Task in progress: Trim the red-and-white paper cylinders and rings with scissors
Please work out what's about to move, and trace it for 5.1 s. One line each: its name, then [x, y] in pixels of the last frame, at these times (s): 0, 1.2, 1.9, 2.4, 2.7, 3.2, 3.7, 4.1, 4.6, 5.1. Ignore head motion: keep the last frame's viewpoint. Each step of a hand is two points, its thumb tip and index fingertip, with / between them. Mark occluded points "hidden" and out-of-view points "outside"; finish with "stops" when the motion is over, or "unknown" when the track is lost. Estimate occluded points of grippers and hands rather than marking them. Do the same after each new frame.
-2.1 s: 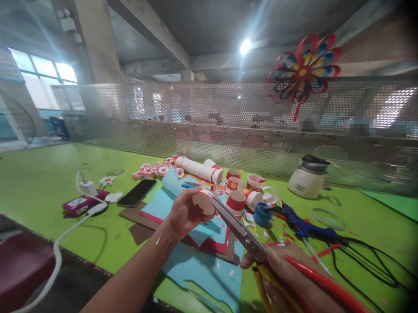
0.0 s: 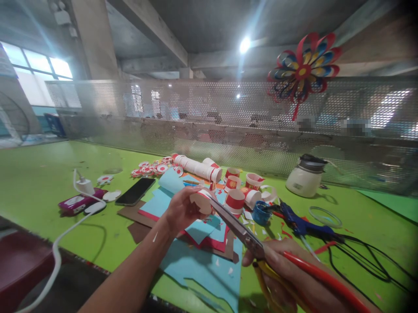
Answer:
scissors with red and yellow handles: [259, 252] [260, 249] [276, 225] [274, 229] [273, 231] [271, 239] [276, 226] [269, 236] [255, 238] [257, 238]
white paper cup base with red marks: [202, 202] [203, 199] [236, 222] [242, 234] [241, 234] [244, 237] [236, 216] [215, 191] [210, 182] [213, 183]
left hand: [200, 188]/[210, 196] [203, 187]/[208, 191] [239, 228]/[247, 219] [245, 242]/[254, 226] [246, 246]/[255, 227] [247, 250]/[255, 233] [233, 222]/[242, 206] [218, 201]/[220, 179] [215, 193]/[209, 170] [216, 194]/[211, 172]
right hand: [264, 254]/[258, 282] [265, 248]/[256, 271] [262, 228]/[253, 219] [258, 233]/[250, 216] [256, 236]/[248, 217] [259, 243]/[250, 223] [267, 236]/[257, 217] [256, 237]/[251, 234] [246, 247]/[244, 227] [250, 242]/[251, 223]

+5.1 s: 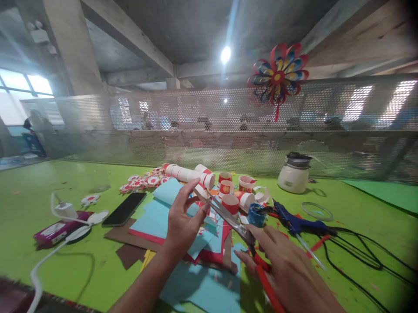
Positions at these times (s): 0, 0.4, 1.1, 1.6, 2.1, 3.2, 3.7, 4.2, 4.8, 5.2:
white paper cup base with red marks: [202, 193] [202, 195] [204, 196] [203, 197] [202, 197] [208, 200] stops
left hand: [207, 204]/[199, 182] [206, 205]/[201, 183] [207, 207]/[205, 185] [206, 207]/[203, 186] [206, 207]/[203, 187] [213, 210]/[208, 189] stops
right hand: [244, 251]/[244, 229] [247, 251]/[245, 230] [260, 252]/[246, 229] [259, 249]/[246, 229] [264, 247]/[247, 230] [270, 244]/[251, 230] [270, 247]/[250, 228] [271, 247]/[250, 231] [267, 248]/[248, 233] [271, 248]/[250, 231]

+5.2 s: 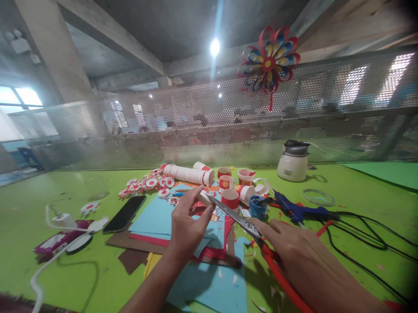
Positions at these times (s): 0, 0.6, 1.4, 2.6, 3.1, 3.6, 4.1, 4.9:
scissors with red and yellow handles: [257, 237] [258, 237] [263, 233] [262, 242] [264, 254] [265, 254] [263, 253] [261, 254]
white paper cup base with red marks: [204, 198] [204, 201] [202, 203] [199, 203] [195, 216] [196, 219] stops
left hand: [212, 207]/[205, 188] [211, 208]/[206, 189] [204, 202]/[201, 188] [194, 196]/[203, 188] [195, 194]/[204, 217] [199, 202]/[205, 217] stops
right hand: [273, 240]/[251, 225] [271, 242]/[252, 231] [254, 239]/[256, 248] [254, 253]/[252, 261] [274, 258]/[255, 267] [267, 246]/[255, 273] [263, 247]/[252, 272] [263, 252]/[251, 272]

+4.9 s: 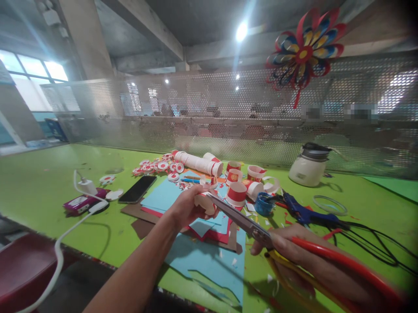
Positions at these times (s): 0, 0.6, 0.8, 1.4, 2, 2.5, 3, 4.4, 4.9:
scissors with red and yellow handles: [268, 242] [265, 241] [265, 241] [267, 241] [266, 235] [267, 239] hidden [266, 237] [265, 233]
white paper cup base with red marks: [205, 203] [205, 203] [205, 202] [206, 204] [206, 197] [212, 188] [212, 185] [211, 188] [210, 190]
left hand: [208, 188]/[214, 202] [208, 188]/[213, 200] [208, 188]/[213, 201] [210, 190]/[214, 202] [206, 187]/[214, 191] [207, 182]/[219, 179] [209, 184]/[219, 177] [211, 185]/[220, 180] [207, 183]/[217, 183]
right hand: [271, 240]/[254, 256] [269, 240]/[254, 254] [270, 238]/[253, 258] [267, 240]/[255, 260] [270, 237]/[287, 275] [254, 246]/[260, 256] unknown

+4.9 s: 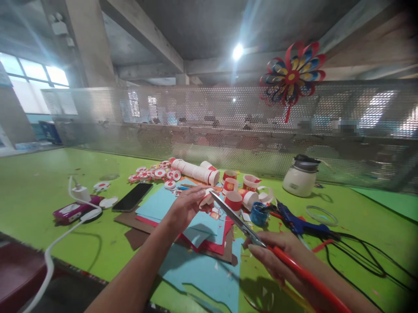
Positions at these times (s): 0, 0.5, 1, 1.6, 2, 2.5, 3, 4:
scissors with red and yellow handles: [259, 243] [266, 227] [261, 233] [258, 238] [254, 240] [254, 238] [256, 238] [258, 240]
white paper cup base with red marks: [207, 199] [209, 196] [211, 195] [211, 191] [205, 186] [209, 189] stops
left hand: [204, 192]/[214, 192] [208, 201]/[213, 185] [212, 205]/[213, 184] [216, 204]/[214, 181] [213, 196]/[206, 175] [215, 200]/[210, 177] stops
right hand: [251, 244]/[260, 266] [257, 233]/[252, 232] [251, 238]/[243, 230] [247, 240]/[242, 236] [243, 248]/[246, 227] [250, 245]/[251, 225] [267, 245]/[252, 222] [268, 248]/[252, 227]

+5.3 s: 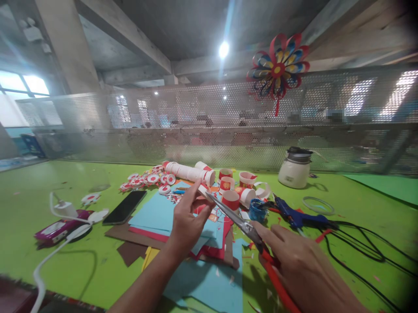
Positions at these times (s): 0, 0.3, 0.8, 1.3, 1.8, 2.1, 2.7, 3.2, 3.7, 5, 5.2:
scissors with red and yellow handles: [258, 241] [259, 240] [257, 238] [262, 231] [250, 236] [253, 242] [260, 258] outside stops
white paper cup base with red marks: [204, 191] [205, 193] [204, 193] [201, 190] [199, 189] [206, 197] [214, 205] [214, 215] [225, 229] [232, 241] [232, 242]
left hand: [211, 204]/[202, 180] [213, 204]/[203, 181] [211, 204]/[203, 180] [210, 198]/[200, 182] [205, 198]/[197, 181] [215, 209]/[211, 187] [214, 212]/[218, 190] [205, 212]/[223, 209] [217, 245]/[227, 209] [216, 237]/[235, 222] [221, 231]/[237, 225]
right hand: [270, 249]/[250, 228] [275, 247]/[253, 228] [273, 247]/[252, 225] [261, 236]/[250, 220] [250, 246]/[248, 228] [259, 243]/[250, 233] [263, 252]/[257, 243] [252, 230]/[249, 225] [247, 233]/[240, 234] [245, 251]/[243, 253] [245, 250]/[241, 254]

